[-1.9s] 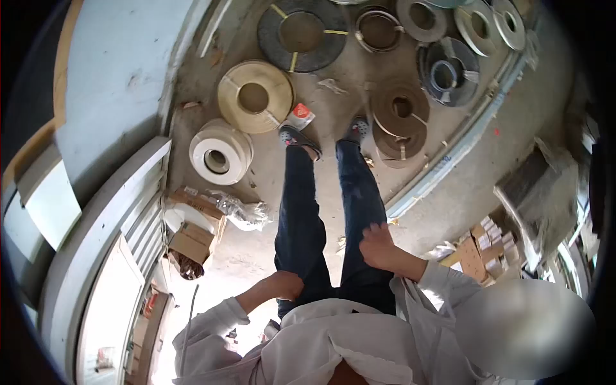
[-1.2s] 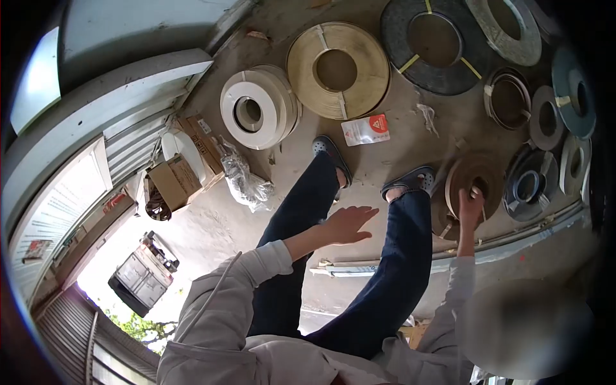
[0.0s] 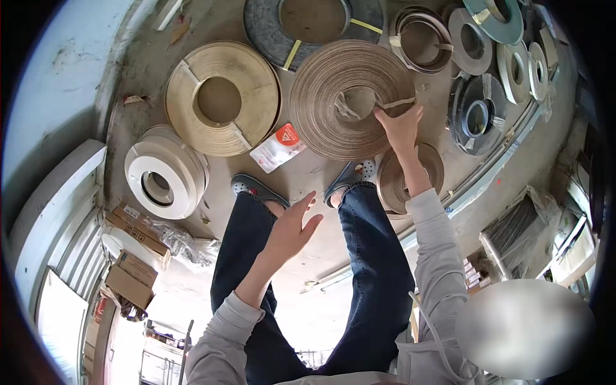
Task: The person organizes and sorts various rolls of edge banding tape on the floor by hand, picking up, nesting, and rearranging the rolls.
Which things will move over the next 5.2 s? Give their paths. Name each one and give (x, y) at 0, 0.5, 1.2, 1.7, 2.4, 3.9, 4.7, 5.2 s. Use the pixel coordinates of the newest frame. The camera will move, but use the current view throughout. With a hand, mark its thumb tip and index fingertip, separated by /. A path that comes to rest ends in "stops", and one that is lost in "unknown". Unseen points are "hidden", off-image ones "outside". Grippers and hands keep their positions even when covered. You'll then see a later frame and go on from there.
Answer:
brown edge banding roll with one tape strap: (352, 100) (325, 96) (264, 105) (289, 110) (274, 99) (268, 100) (354, 111) (398, 105)
dark brown edge banding roll with two tape straps: (410, 178) (410, 178) (410, 178) (410, 178) (406, 151) (270, 100) (357, 113) (315, 115)
left hand: (320, 219)/(311, 193) (267, 213)/(264, 182) (284, 236)/(287, 208) (246, 171)/(245, 140) (253, 88)/(238, 61) (221, 101)/(231, 95) (328, 105)/(321, 82) (272, 102)/(273, 96)
right hand: (379, 111)/(415, 99) (350, 90)/(373, 65) (285, 83)/(289, 45) (390, 63)/(394, 63) (432, 150)/(450, 130) (319, 94)/(318, 91) (408, 129)/(392, 119) (396, 132)/(402, 118)

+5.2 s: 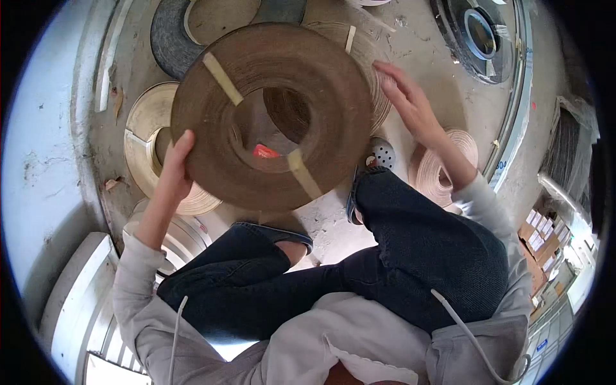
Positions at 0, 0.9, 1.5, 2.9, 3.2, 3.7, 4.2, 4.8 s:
dark brown edge banding roll with two tape straps: (271, 117) (267, 135) (280, 126) stops
pinkish tan edge banding roll: (445, 168) (445, 168) (457, 99) (403, 49) (395, 52) (393, 58) stops
left hand: (189, 129)/(203, 121) (200, 122)/(217, 122) (219, 122)/(212, 112) (365, 54)/(337, 22) (360, 44)/(329, 19) outside unknown
right hand: (387, 83)/(388, 64) (461, 162)/(487, 156) (477, 103)/(496, 91) (427, 60)/(452, 47) (444, 53)/(441, 55) (494, 35)/(476, 19) (473, 103)/(468, 95) (512, 238)/(504, 217)

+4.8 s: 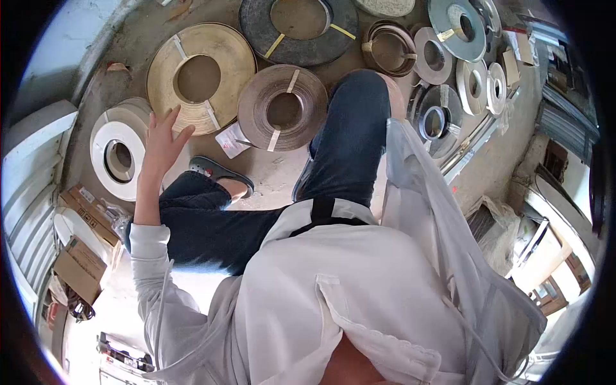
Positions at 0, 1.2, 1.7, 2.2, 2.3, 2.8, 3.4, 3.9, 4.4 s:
blue and white face mask: hidden (435, 143) (434, 115) (417, 108) (415, 108) (419, 103) (421, 110) (469, 180) (464, 276)
left hand: (191, 128)/(178, 108) (324, 190)/(333, 173) (416, 121)/(430, 112) (419, 105)/(424, 95) (418, 106)/(424, 97) (382, 88)/(386, 76) (410, 83)/(416, 91) (425, 190)/(478, 109) (394, 347)/outside
right hand: (399, 225)/(397, 215) (441, 153)/(432, 130) (440, 125)/(433, 109) (426, 109)/(435, 103) (425, 108)/(431, 103) (447, 119)/(445, 118) (427, 108)/(428, 112) (497, 215)/(491, 200) (464, 320)/(459, 322)

